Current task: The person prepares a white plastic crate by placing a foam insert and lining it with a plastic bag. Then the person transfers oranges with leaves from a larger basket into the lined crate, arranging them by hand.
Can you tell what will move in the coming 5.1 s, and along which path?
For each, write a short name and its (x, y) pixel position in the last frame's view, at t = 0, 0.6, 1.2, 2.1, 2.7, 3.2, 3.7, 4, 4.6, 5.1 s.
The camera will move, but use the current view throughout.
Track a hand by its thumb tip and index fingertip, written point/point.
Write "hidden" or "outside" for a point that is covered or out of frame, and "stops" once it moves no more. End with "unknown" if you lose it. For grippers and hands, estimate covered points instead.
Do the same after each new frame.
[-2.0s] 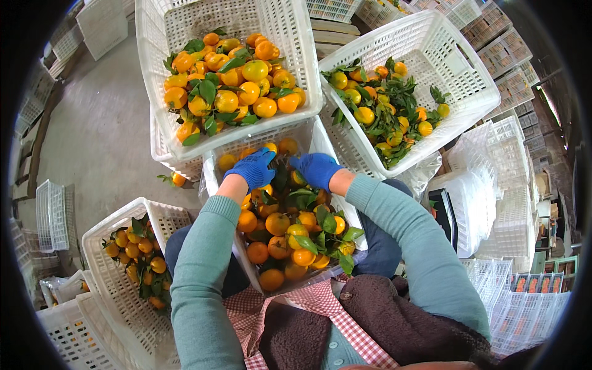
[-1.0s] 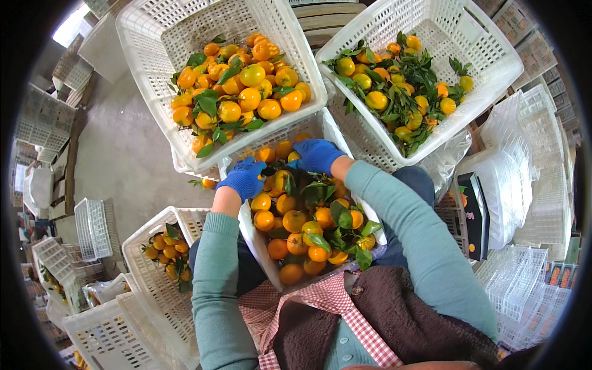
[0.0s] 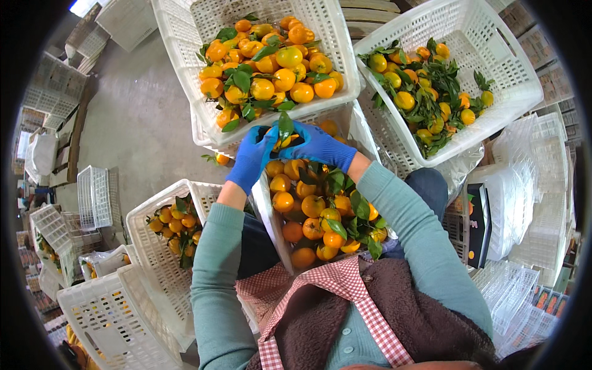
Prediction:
yellow-green orange: (289, 57) (289, 57) (289, 57) (289, 57) (289, 57) (289, 57) (289, 57) (289, 57) (308, 54) (321, 123)
left hand: (274, 132)/(273, 131) (272, 153)/(271, 144) (277, 144)/(277, 139) (271, 149)/(272, 140) (269, 150)/(270, 145) (292, 156)/(291, 136) (293, 153)/(293, 135) (295, 153)/(294, 136) (294, 153)/(294, 134) (290, 158)/(296, 148)
right hand: (283, 158)/(277, 129) (272, 146)/(267, 134) (241, 100)/(236, 81) (298, 137)/(311, 131) (293, 145)/(300, 124) (298, 142)/(299, 134) (268, 59)/(281, 45) (291, 52)/(290, 39) (307, 69)/(314, 46) (321, 136)/(332, 120)

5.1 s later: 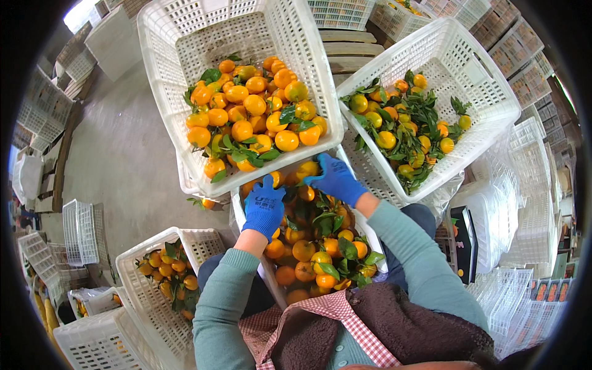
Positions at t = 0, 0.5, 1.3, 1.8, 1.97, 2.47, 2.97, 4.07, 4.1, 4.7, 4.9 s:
greenish orange with leaves: hidden hidden (351, 130) (313, 162) (309, 160) hidden hidden hidden hidden hidden hidden
small orange: hidden hidden hidden hidden hidden hidden hidden (330, 208) (328, 204) (314, 185) (315, 185)
left hand: (277, 203)/(282, 193) (288, 197)/(290, 179) (289, 201)/(292, 178) (287, 200)/(293, 177) (297, 200)/(301, 182) (301, 188)/(314, 174) (307, 189)/(318, 173) (301, 188)/(312, 170) (301, 189)/(312, 170) (280, 200)/(283, 184) (260, 222)/(262, 210)
right hand: (307, 181)/(316, 163) (297, 184)/(302, 170) (357, 146)/(362, 122) (317, 171)/(319, 162) (313, 170)/(317, 162) (314, 258)/(318, 239) (330, 205)/(322, 191) (332, 208)/(329, 196) (330, 205)/(329, 192) (318, 188)/(316, 177) (317, 193)/(315, 176)

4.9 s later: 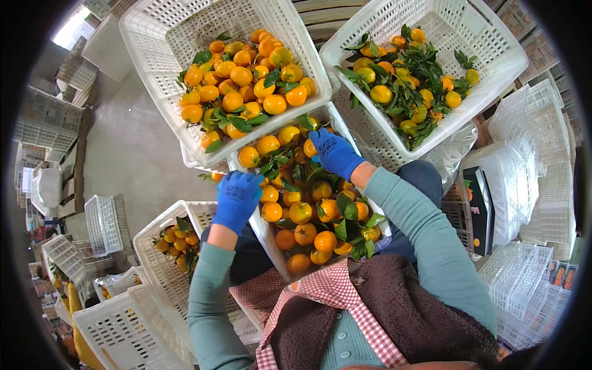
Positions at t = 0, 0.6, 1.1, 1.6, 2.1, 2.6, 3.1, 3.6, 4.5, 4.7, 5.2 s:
large orange: hidden hidden hidden (332, 169) (329, 169) (326, 160) (314, 203) hidden hidden hidden hidden
orange with a leaf: hidden hidden hidden hidden hidden hidden hidden (355, 151) (333, 161) hidden hidden
left hand: (259, 188)/(260, 175) (274, 214)/(268, 190) (260, 170)/(262, 158) (290, 199)/(289, 184) (283, 217)/(281, 193) (272, 210)/(278, 193) (307, 227)/(298, 213) (360, 215)/(357, 194) (336, 190)/(332, 172) (337, 192)/(328, 175) (294, 211)/(292, 200)
right hand: (317, 155)/(313, 138) (304, 225)/(288, 204) (306, 204)/(293, 177) (329, 205)/(324, 185) (325, 169)/(328, 159) (337, 140)/(323, 153) (322, 215)/(307, 190) (366, 129)/(337, 136) (338, 166)/(331, 151) (330, 166)/(327, 156) (319, 196)/(314, 182)

